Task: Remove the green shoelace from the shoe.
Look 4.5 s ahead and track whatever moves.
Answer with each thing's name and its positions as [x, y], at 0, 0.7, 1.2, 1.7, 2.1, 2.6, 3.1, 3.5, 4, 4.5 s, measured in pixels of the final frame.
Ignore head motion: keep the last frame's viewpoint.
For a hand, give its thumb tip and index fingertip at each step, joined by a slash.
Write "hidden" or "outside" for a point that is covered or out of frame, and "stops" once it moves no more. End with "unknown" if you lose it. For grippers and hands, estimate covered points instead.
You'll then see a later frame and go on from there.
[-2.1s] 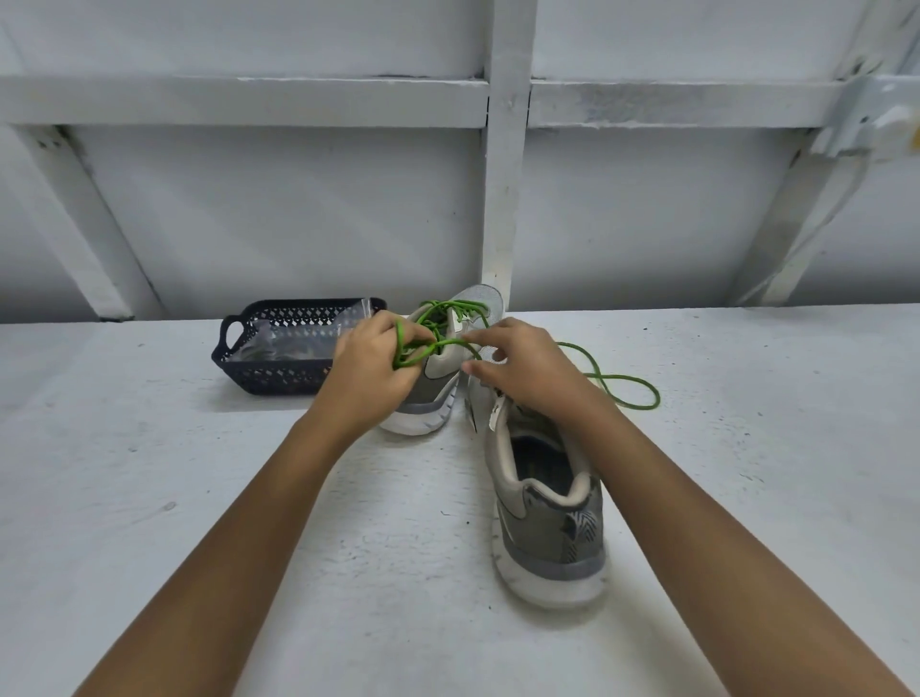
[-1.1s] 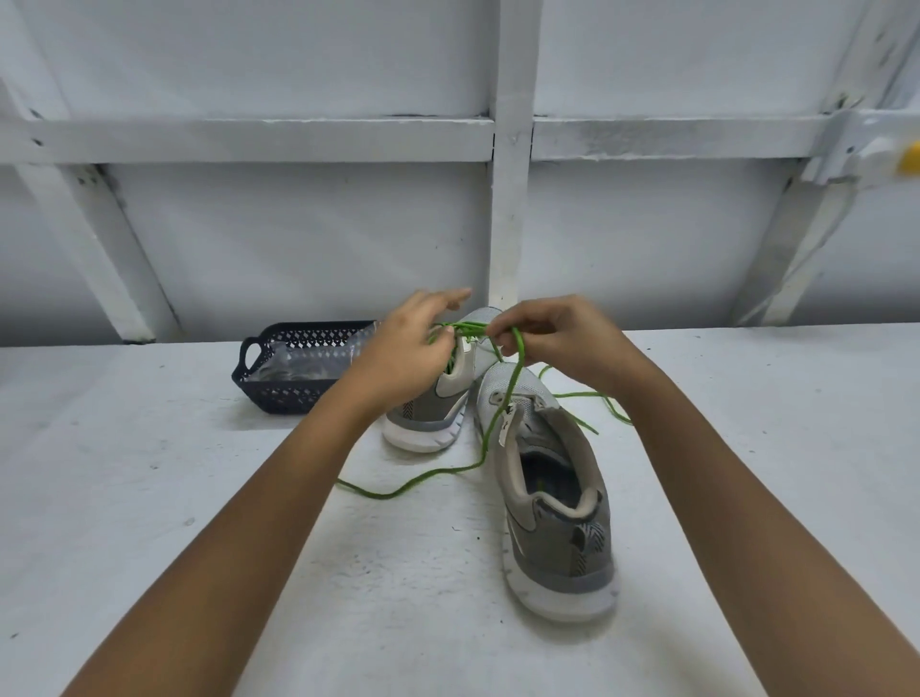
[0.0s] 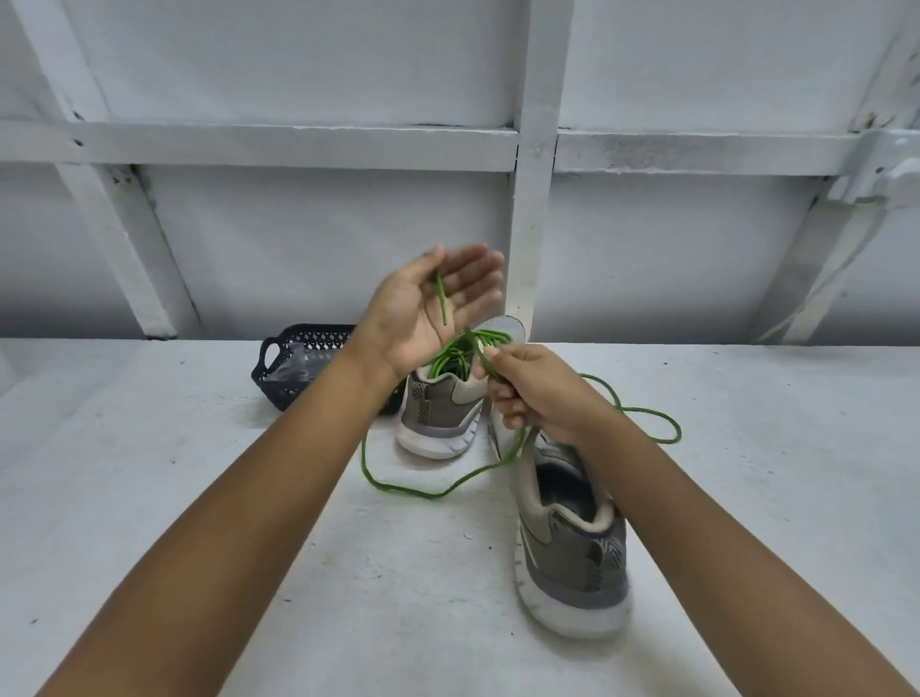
green shoelace: [496, 453] [486, 355] [442, 341] [464, 325] [481, 319] [421, 312] [475, 328] [439, 298] [472, 352] [430, 302]
left hand: [448, 245]/[495, 253] [483, 312]/[489, 355] [427, 232]/[470, 241] [430, 249]/[463, 270] [490, 281]/[507, 338] [413, 241]/[451, 260] [476, 280]/[501, 350] [424, 230]/[473, 248] [476, 284]/[507, 356] [425, 242]/[466, 264]
right hand: [483, 350]/[477, 378] [488, 268]/[496, 300] [454, 365]/[447, 394] [469, 311]/[473, 336] [495, 248]/[493, 271] [452, 348]/[448, 382] [506, 263]/[501, 284] [460, 358]/[456, 381] [488, 271]/[492, 283] [457, 378]/[446, 402]

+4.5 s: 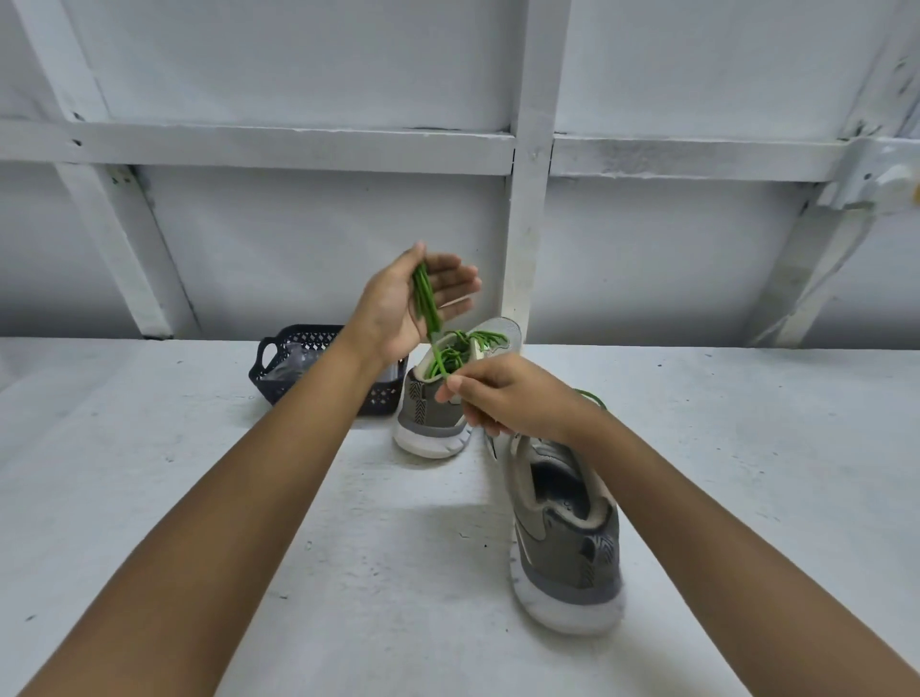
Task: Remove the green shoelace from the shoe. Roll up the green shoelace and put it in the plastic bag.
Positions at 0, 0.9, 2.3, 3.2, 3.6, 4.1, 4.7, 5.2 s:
green shoelace: [427, 302] [417, 306] [443, 355] [433, 344] [426, 339] [319, 395] [317, 457] [320, 457]
left hand: [423, 243]/[463, 265] [397, 236]/[471, 280] [430, 281]/[491, 354] [438, 286]/[444, 334] [426, 302]/[418, 336] [311, 361]/[329, 369] [313, 431]/[310, 431] [314, 378]/[310, 394]
right hand: [453, 378]/[442, 401] [445, 376]/[441, 407] [448, 282]/[450, 302] [444, 334]/[430, 344] [448, 324]/[440, 341] [350, 386]/[355, 396] [349, 449]/[346, 453] [331, 333]/[343, 343]

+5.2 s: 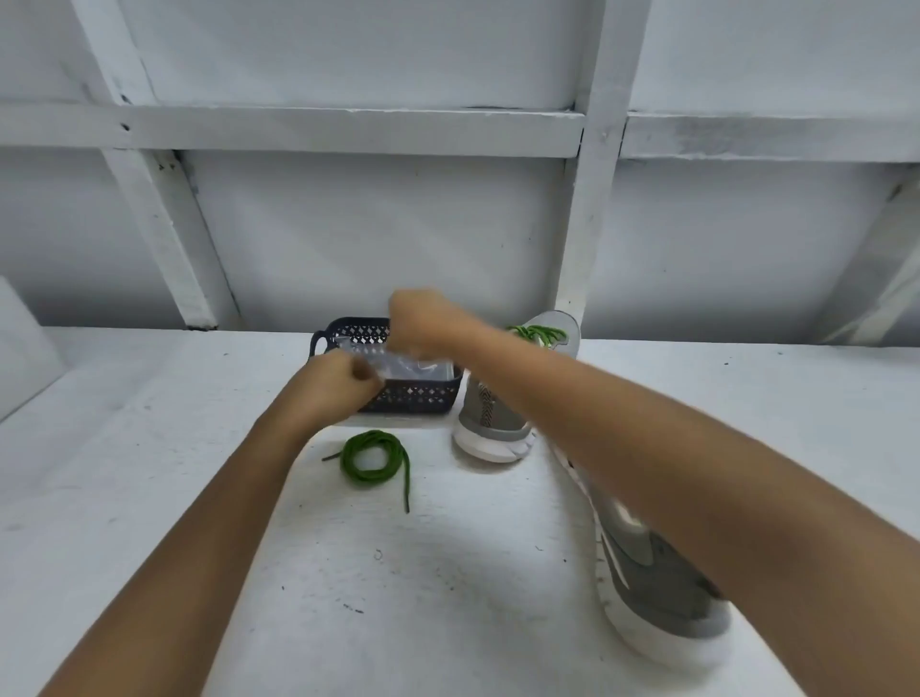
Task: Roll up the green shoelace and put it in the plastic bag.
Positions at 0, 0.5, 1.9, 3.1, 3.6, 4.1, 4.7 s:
clear plastic bag: [402, 365] [380, 343] [514, 310] [535, 339] [545, 316] [550, 313] [542, 310]
gray shoelace: hidden hidden hidden [511, 359] [523, 332] [535, 331] [541, 333]
left hand: [372, 376]/[367, 392] [445, 340]/[429, 360] [528, 253]/[515, 260] [442, 331]/[427, 350] [453, 293]/[455, 288] [471, 287]/[474, 280] [454, 281]/[456, 270]
right hand: [393, 329]/[410, 340] [441, 323]/[449, 327] [514, 237]/[517, 241] [600, 335]/[603, 340] [584, 342]/[608, 340] [580, 327]/[578, 332] [586, 342]/[570, 337]

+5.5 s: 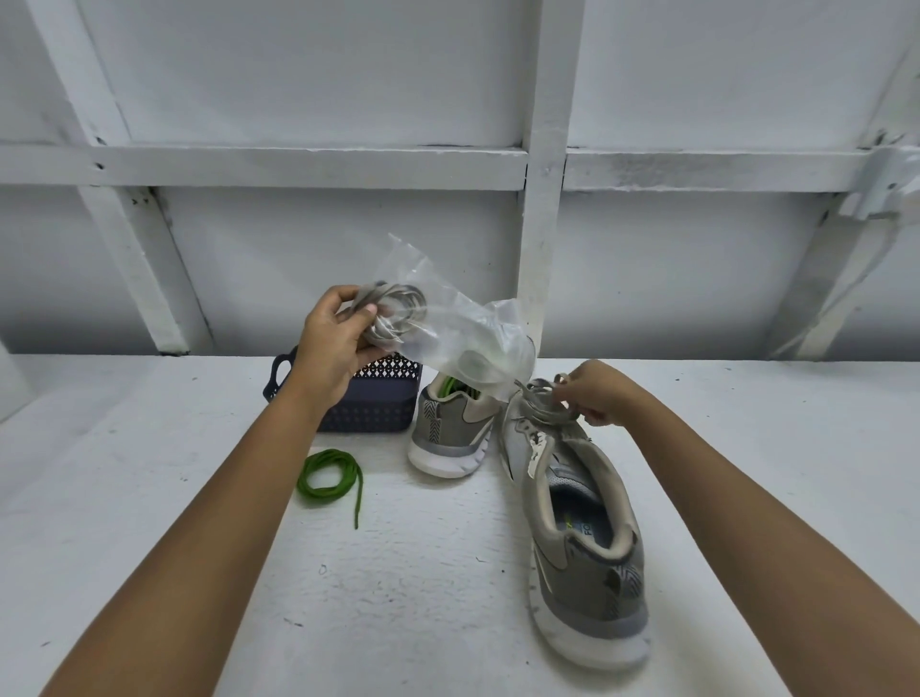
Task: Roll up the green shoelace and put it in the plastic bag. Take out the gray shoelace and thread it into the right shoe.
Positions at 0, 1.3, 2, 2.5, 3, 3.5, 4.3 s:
clear plastic bag: [446, 323] [387, 322] [353, 383] [338, 382] stops
gray shoelace: [543, 401] [513, 389] [513, 389] [513, 389] [537, 396] [558, 402] [568, 378]
left hand: [373, 308]/[373, 297] [311, 319]/[309, 312] [304, 372]/[308, 363] [436, 349]/[438, 336] [510, 395]/[512, 384] [532, 400]/[528, 401] [470, 324]/[472, 332]
right hand: [556, 397]/[560, 400] [457, 327]/[463, 301] [397, 372]/[402, 371] [502, 338]/[501, 343] [539, 416]/[546, 404] [565, 387]/[566, 394] [564, 335]/[561, 346]

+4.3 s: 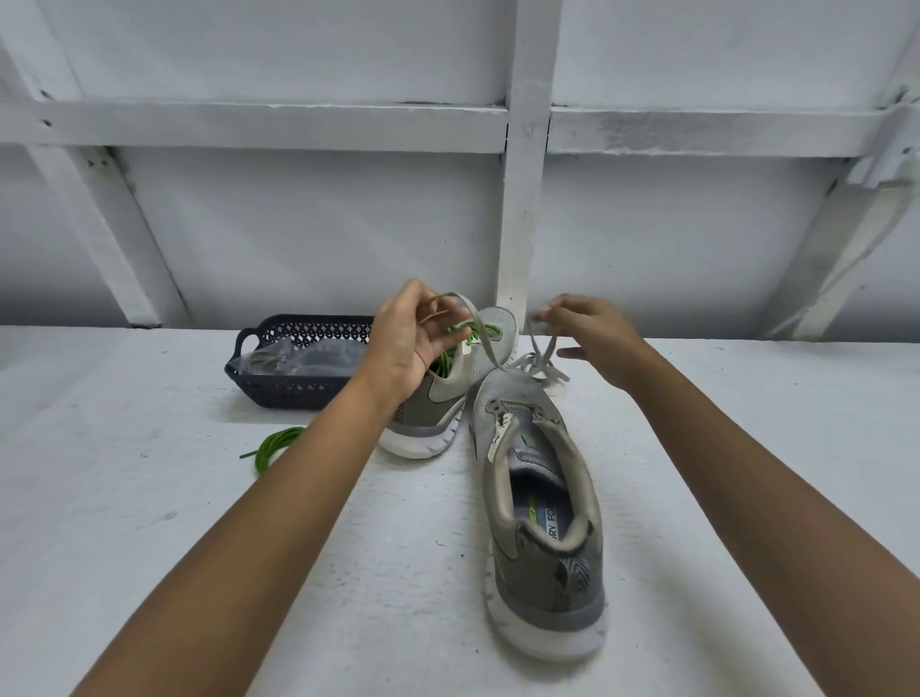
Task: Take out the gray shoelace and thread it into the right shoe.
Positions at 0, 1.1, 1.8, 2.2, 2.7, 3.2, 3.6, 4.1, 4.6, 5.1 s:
gray shoelace: [520, 356] [485, 373] [495, 371] [502, 389] [501, 378] [509, 372] [510, 371] [514, 400] stops
left hand: [435, 297]/[434, 305] [446, 333]/[438, 347] [460, 334]/[460, 344] [488, 381]/[492, 374] [503, 396]/[513, 388] [519, 382]/[515, 385] [502, 385]/[506, 393] [487, 391]/[483, 397] [482, 392]/[476, 397] [487, 383]/[486, 387]
right hand: [539, 311]/[534, 322] [554, 366]/[552, 371] [542, 369]/[543, 368] [518, 376]/[520, 381] [504, 345]/[511, 351] [507, 347]/[510, 347] [524, 352]/[527, 353] [550, 396]/[551, 390] [540, 408]/[545, 407] [540, 406]/[546, 404]

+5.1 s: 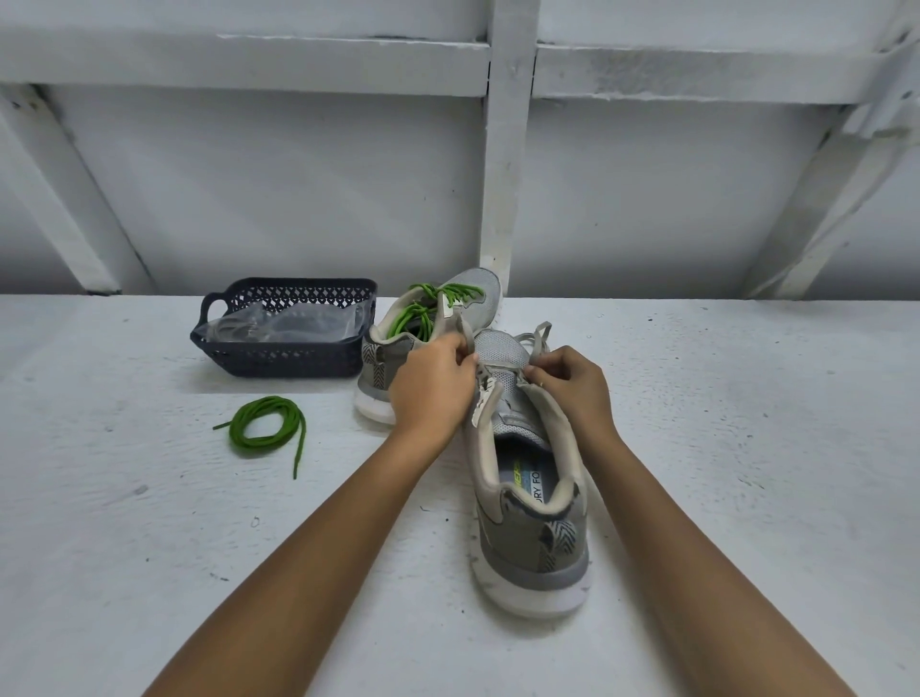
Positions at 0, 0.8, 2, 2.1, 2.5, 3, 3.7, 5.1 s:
gray shoelace: [500, 364] [512, 362] [483, 359] [478, 346] [476, 369] [472, 355] [495, 328] [491, 329]
left hand: [470, 347]/[469, 351] [489, 356]/[463, 380] [466, 360]/[471, 387] [468, 360]/[476, 387] [463, 363]/[471, 391] [476, 369]/[461, 392] [498, 364]/[479, 400] [488, 282]/[492, 276]
right hand: [525, 369]/[530, 367] [518, 360]/[528, 381] [513, 360]/[512, 362] [500, 351]/[503, 349] [487, 375]/[488, 370] [500, 343]/[504, 348] [475, 247]/[479, 259] [496, 272]/[490, 265]

